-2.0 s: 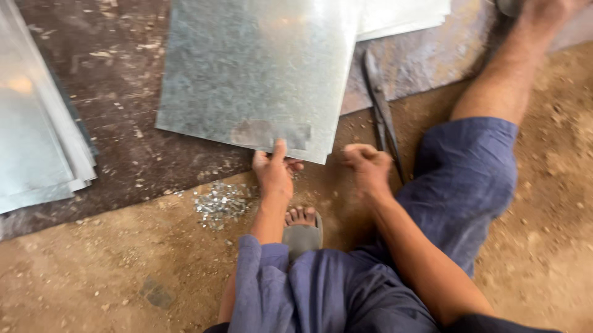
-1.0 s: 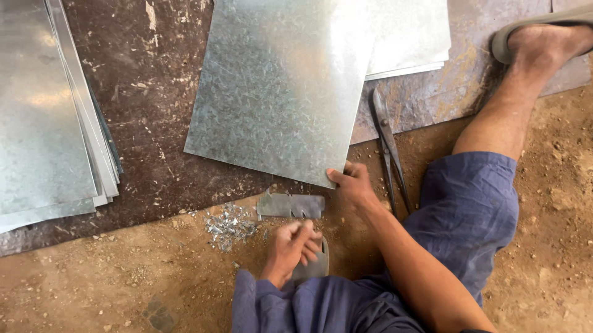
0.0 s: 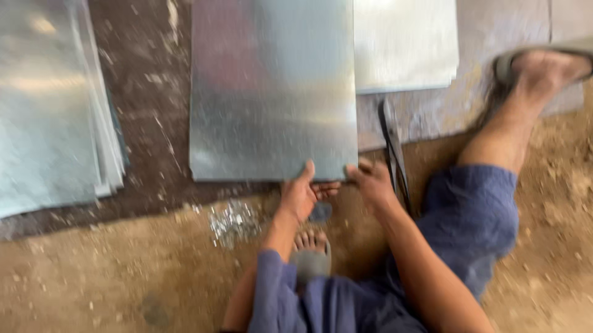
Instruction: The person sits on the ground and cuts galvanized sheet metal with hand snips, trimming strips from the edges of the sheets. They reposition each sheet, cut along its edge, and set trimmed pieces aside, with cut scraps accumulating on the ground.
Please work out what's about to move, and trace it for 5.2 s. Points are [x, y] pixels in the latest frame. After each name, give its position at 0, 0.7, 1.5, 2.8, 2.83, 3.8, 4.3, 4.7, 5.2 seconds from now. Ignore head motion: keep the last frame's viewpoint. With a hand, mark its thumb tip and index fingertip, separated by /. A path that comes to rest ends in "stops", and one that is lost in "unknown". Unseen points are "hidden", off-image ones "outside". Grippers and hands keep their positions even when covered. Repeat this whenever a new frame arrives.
galvanized metal sheet: [273, 74] [275, 83] [273, 83] [272, 83] [273, 83] [319, 106] [275, 55] [274, 60] [273, 64]
small notched metal template: [317, 212] [336, 166] [348, 158] [344, 159] [341, 161] [349, 172] [360, 161] [359, 155] [357, 155]
long dark metal snips: [394, 150] [394, 150] [394, 150] [394, 150] [394, 150] [393, 168] [395, 179] [367, 207] [369, 202]
left hand: [311, 165]/[323, 166] [315, 177]/[323, 168] [327, 179]/[335, 167] [347, 193]/[342, 180] [352, 197]/[345, 184] [331, 169]/[330, 156] [343, 163]/[337, 152] [351, 157]/[352, 154] [349, 158]/[349, 155]
right hand: [349, 164]/[343, 162] [346, 177]/[349, 163] [346, 175]/[348, 165] [349, 169]/[351, 171] [350, 169]/[352, 172] [385, 201]/[384, 199] [375, 221]/[370, 230] [366, 251]/[356, 251] [366, 239]/[365, 247]

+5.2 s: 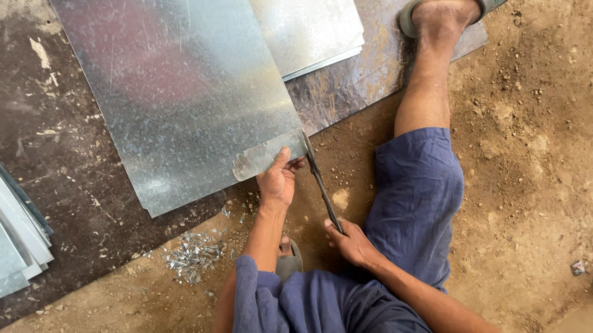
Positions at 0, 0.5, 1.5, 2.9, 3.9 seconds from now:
galvanized metal sheet: [171, 79] [171, 76] [174, 83] [211, 67] [217, 69]
small notched metal template: [269, 154] [269, 155] [259, 151] [141, 174] [143, 174]
long dark metal snips: [322, 187] [320, 183] [317, 182] [258, 196] [251, 194]
left hand: [285, 152]/[286, 148] [288, 154]/[289, 151] [264, 150]/[282, 147] [150, 176]/[155, 191] [152, 176]/[156, 190]
right hand: [326, 224]/[329, 231] [325, 220]/[333, 233] [319, 215]/[330, 230] [278, 204]/[290, 196] [274, 203]/[297, 198]

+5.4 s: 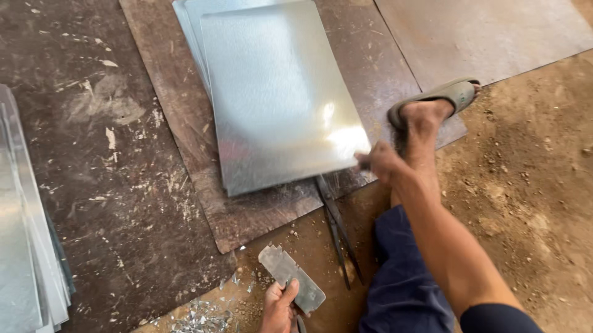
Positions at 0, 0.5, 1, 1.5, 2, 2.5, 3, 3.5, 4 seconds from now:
galvanized metal sheet: [281, 94] [279, 66] [299, 141] stops
galvanized metal sheet: [14, 268] outside outside outside outside outside outside [68, 205] [195, 174]
small notched metal template: [291, 279] [268, 259] [289, 254] [319, 238] [321, 238] [324, 238] [327, 238] [338, 215] [272, 218]
left hand: [293, 281]/[297, 279] [288, 261]/[292, 260] unknown
right hand: [353, 149]/[359, 150] [346, 122]/[364, 119] [306, 267]/[312, 255] [331, 252]/[331, 249] unknown

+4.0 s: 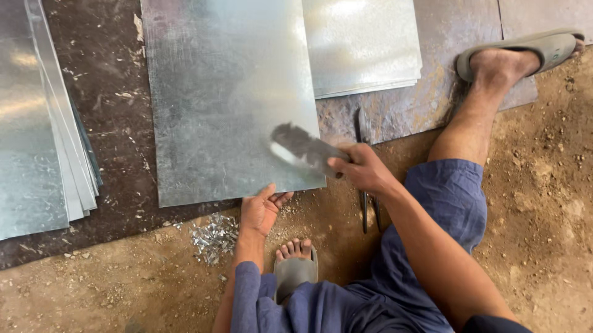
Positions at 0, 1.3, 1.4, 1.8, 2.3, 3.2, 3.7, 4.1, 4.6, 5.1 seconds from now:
galvanized metal sheet: [232, 88] [238, 97] [239, 97] [239, 99] [238, 100] [237, 100] [233, 100] [239, 96] [241, 88] [241, 90]
small notched metal template: [309, 151] [301, 175] [302, 175] [302, 175] [302, 175] [301, 176] [302, 178] [309, 170] [313, 165] [311, 164]
long dark metal snips: [365, 162] [365, 162] [365, 162] [365, 162] [365, 162] [365, 162] [363, 165] [375, 171] [356, 209] [356, 205]
left hand: [271, 185]/[276, 183] [295, 193]/[302, 179] [295, 193]/[302, 179] [296, 192]/[302, 182] [296, 190]/[301, 181] [316, 178]/[314, 172] [317, 179]/[316, 171] [324, 171]/[326, 166] [328, 165]/[330, 162] [328, 166]/[330, 165]
right hand: [332, 162]/[329, 165] [324, 182]/[327, 169] [324, 182]/[328, 170] [325, 182]/[327, 171] [325, 183]/[327, 171] [335, 174]/[339, 177] [364, 196]/[369, 195] [363, 217]/[362, 227] [358, 250]/[351, 252] [357, 241]/[364, 257]

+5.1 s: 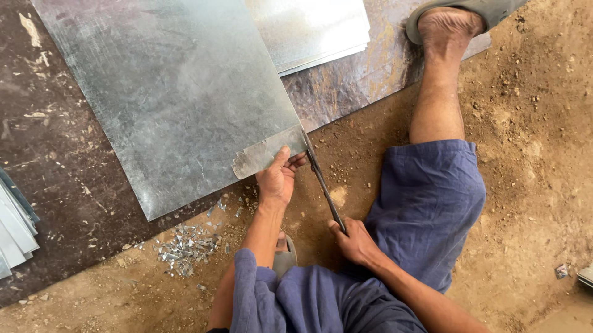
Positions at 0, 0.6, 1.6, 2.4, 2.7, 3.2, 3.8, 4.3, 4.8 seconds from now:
galvanized metal sheet: [169, 83] [165, 85] [150, 86] [171, 77] [182, 81] [180, 84] [180, 85] [171, 82] [231, 80]
small notched metal template: [270, 152] [257, 149] [236, 150] [142, 160] [143, 162] [142, 162] [141, 163] [141, 163] [236, 168]
long dark metal snips: [323, 185] [318, 178] [328, 193] [275, 197] [256, 189] [248, 188] [242, 190] [297, 174] [332, 134]
left hand: [287, 150]/[290, 149] [262, 146]/[282, 141] [253, 141]/[251, 131] [151, 170]/[156, 182] [151, 170]/[155, 181] [152, 170]/[156, 181] [150, 170]/[154, 181] [153, 172]/[156, 180] [241, 173]/[239, 172]
right hand: [330, 221]/[340, 235] [324, 214]/[328, 226] [339, 233]/[327, 233] [309, 212]/[309, 206] [283, 195]/[294, 189] [273, 197]/[288, 186] [270, 204]/[289, 200] [317, 205]/[317, 216] [305, 181]/[297, 191]

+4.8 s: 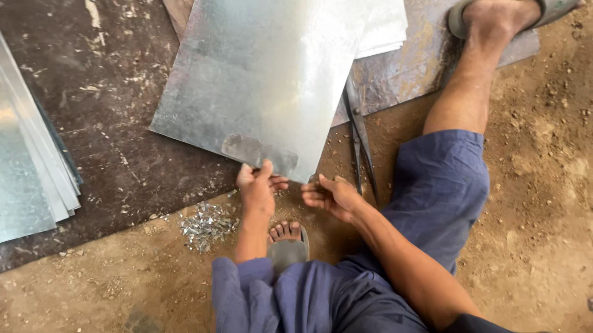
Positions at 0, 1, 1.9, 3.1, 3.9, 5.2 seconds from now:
galvanized metal sheet: [264, 69] [262, 88] [269, 76] [216, 46] [228, 65] [221, 69]
small notched metal template: [260, 154] [266, 157] [261, 180] [279, 200] [264, 184] [296, 144]
left hand: [265, 160]/[263, 159] [273, 163]/[271, 164] [270, 189]/[273, 192] [277, 148]/[291, 155] [272, 177]/[280, 170] [293, 159]/[301, 150]
right hand: [326, 174]/[317, 183] [336, 168]/[334, 173] [324, 159]/[322, 161] [320, 137]/[322, 143] [322, 149]/[324, 139] [319, 154]/[320, 141]

